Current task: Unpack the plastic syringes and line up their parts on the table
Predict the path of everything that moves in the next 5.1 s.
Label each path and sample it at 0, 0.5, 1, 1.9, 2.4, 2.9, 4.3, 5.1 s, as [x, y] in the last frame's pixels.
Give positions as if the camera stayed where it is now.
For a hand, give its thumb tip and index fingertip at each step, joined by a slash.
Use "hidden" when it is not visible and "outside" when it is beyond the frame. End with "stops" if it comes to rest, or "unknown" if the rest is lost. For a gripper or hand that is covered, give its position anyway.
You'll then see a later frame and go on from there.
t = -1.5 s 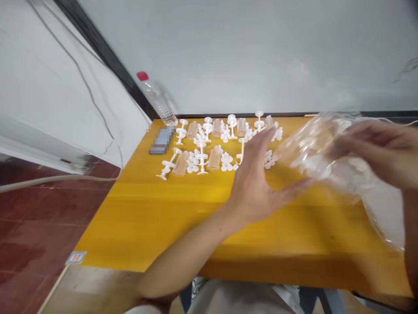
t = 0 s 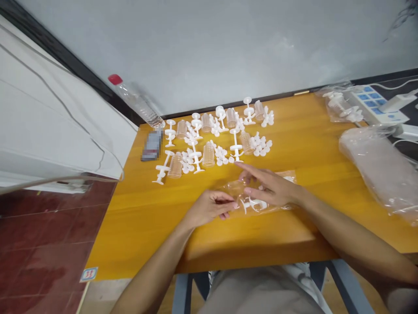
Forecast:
clear plastic bag: [258, 193] [260, 192] [256, 189] [259, 187] [290, 183] stops
clear syringe barrel: [271, 201] [274, 198] [273, 195] [237, 198] [246, 219] [237, 212] hidden [245, 201]
white syringe plunger: [251, 205] [254, 201] [256, 197] [213, 205] [214, 224] [212, 218] hidden [213, 203]
white nozzle tip: hidden hidden hidden [261, 190] [272, 216] hidden [301, 123] [287, 100]
bunch of white nozzles: hidden hidden [272, 182] [278, 179] [304, 174] stops
left hand: [237, 205]/[236, 203] [240, 203]/[242, 200] [236, 201]/[238, 194] [203, 211]/[208, 206] [199, 229]/[206, 223] [221, 210]/[230, 208] unknown
right hand: [246, 193]/[234, 163] [251, 168]/[236, 162] [284, 187]/[274, 175] [293, 177]/[282, 173] [276, 199]/[280, 209] [253, 199]/[265, 211] [297, 132]/[297, 123] [280, 104]/[289, 97]

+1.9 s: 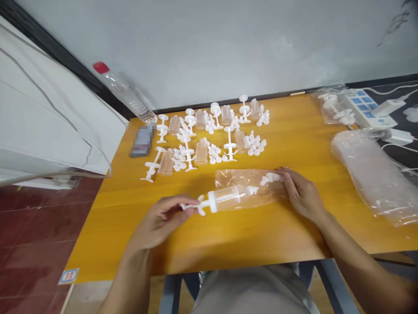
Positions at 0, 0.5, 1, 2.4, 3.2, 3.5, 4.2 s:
clear plastic bag: [251, 187] [283, 183] stops
clear syringe barrel: [229, 198] [237, 217] [230, 211] hidden [240, 207] [235, 140] [278, 84]
white syringe plunger: [204, 205] [203, 224] [202, 219] hidden [203, 203] [200, 163] hidden
white nozzle tip: [252, 190] [262, 218] hidden [295, 123] [283, 100] [267, 96] hidden
bunch of white nozzles: [271, 179] [297, 174] stops
left hand: [192, 211]/[198, 206] [187, 230]/[195, 224] [211, 211]/[221, 208] unknown
right hand: [285, 178]/[275, 173] [267, 200]/[270, 210] [243, 200]/[256, 211] [290, 132]/[291, 124] [276, 104]/[285, 97] [264, 133]/[258, 136] [286, 105]/[294, 113]

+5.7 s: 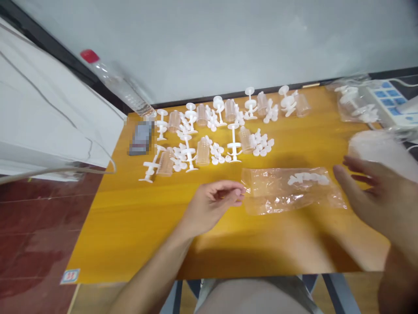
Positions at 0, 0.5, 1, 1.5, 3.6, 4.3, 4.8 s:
clear plastic bag: [291, 190] [279, 189] [280, 191] [291, 191] hidden hidden hidden
bunch of white nozzles: [308, 179] [292, 177] [289, 184] [255, 199] [241, 203] stops
left hand: [242, 194]/[244, 192] [244, 204]/[242, 189] [242, 206]/[243, 193] [245, 213]/[249, 196] [237, 215]/[242, 196] [266, 131]/[266, 127] [308, 96]/[305, 93]
right hand: [336, 169]/[346, 157] [314, 179]/[319, 169] [322, 173]/[329, 163] [331, 170]/[333, 160] [271, 220]/[268, 198] [318, 120]/[318, 117] [309, 108]/[321, 99]

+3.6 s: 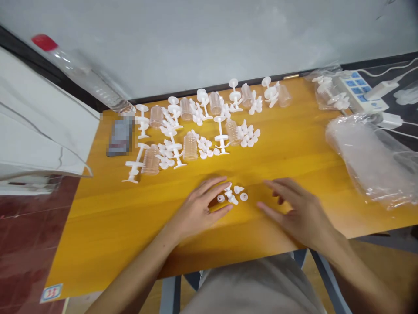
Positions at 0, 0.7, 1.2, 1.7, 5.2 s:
left hand: [228, 205]/[232, 186] [249, 119]/[249, 116] [289, 87]/[286, 84] [288, 73]/[283, 75] [299, 92]/[305, 90]
right hand: [260, 205]/[256, 185] [298, 108]/[298, 106] [291, 99]/[301, 90] [290, 97]/[295, 87] [302, 100]/[319, 100]

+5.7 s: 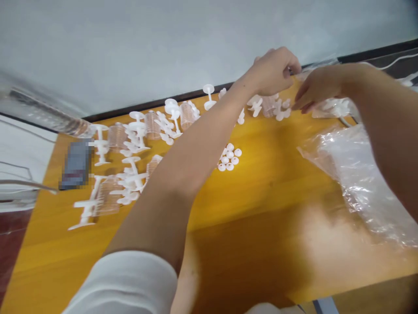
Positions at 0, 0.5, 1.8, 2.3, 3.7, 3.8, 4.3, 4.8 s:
clear plastic bag: [333, 105] [325, 92] [166, 301] [206, 254] [278, 212] [296, 204] [313, 233] [313, 233]
clear syringe barrel: hidden hidden [214, 261] [249, 237] [163, 282] [145, 260] [203, 289] [179, 285]
white syringe plunger: hidden hidden [186, 261] [220, 235] hidden outside [134, 303] [128, 313]
white nozzle tip: hidden hidden hidden hidden [233, 239] [214, 222] [247, 289] [207, 277]
bunch of white nozzles: hidden hidden [187, 266] [220, 236] [292, 225] [322, 227] [336, 262] [336, 262]
left hand: [284, 80]/[298, 75] [227, 88]/[235, 83] [138, 268]/[152, 240] [164, 270]/[170, 263] unknown
right hand: [294, 104]/[302, 103] [318, 83]/[333, 88] [217, 254]/[207, 231] [247, 238]/[238, 214] [286, 227]/[297, 194] [305, 220]/[330, 192] [298, 246]/[335, 217] [197, 239]/[229, 260]

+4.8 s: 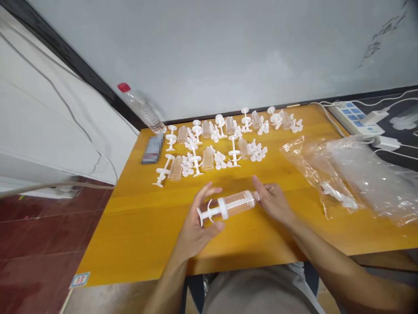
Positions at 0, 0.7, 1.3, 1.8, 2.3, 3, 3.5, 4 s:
clear syringe barrel: [239, 203] [225, 185] [227, 186] [231, 189] [233, 192] [246, 182] [250, 179] [296, 133]
white syringe plunger: [212, 212] [203, 193] [203, 196] [206, 198] [208, 200] [219, 193] [220, 195] [258, 158]
white nozzle tip: [257, 196] [246, 179] [247, 178] [285, 128] [279, 138] stops
left hand: [224, 220]/[214, 191] [216, 193]/[213, 187] [217, 200]/[210, 187] [214, 196]/[214, 188] [215, 200]/[217, 191] [234, 199]/[227, 183] [219, 194]/[219, 193] [259, 150]/[255, 148]
right hand: [251, 178]/[265, 202] [244, 182]/[247, 187] [245, 182]/[240, 183] [288, 132]/[288, 130] [278, 142]/[284, 139] [282, 157]/[277, 160] [259, 176]/[257, 181] [286, 125]/[299, 130]

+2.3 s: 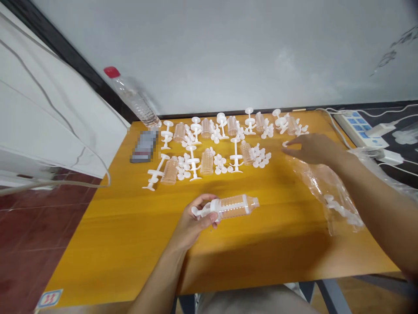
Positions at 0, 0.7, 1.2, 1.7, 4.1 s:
clear plastic bag: [328, 194] [328, 194] [328, 194] [328, 194] [262, 210]
clear syringe barrel: [236, 206] [254, 198] [258, 195] [310, 143] [303, 154]
white syringe plunger: [206, 210] [219, 205] [220, 205] [265, 168] [275, 153]
bunch of white nozzles: [343, 211] [343, 211] [343, 211] [343, 211] [285, 210]
left hand: [216, 214]/[216, 201] [237, 214]/[228, 194] [221, 207]/[219, 203] [268, 160]/[263, 157] [225, 221]/[223, 217]
right hand: [284, 149]/[289, 146] [296, 171]/[286, 172] [266, 190]/[262, 193] [298, 133]/[310, 139] [298, 218]/[302, 204]

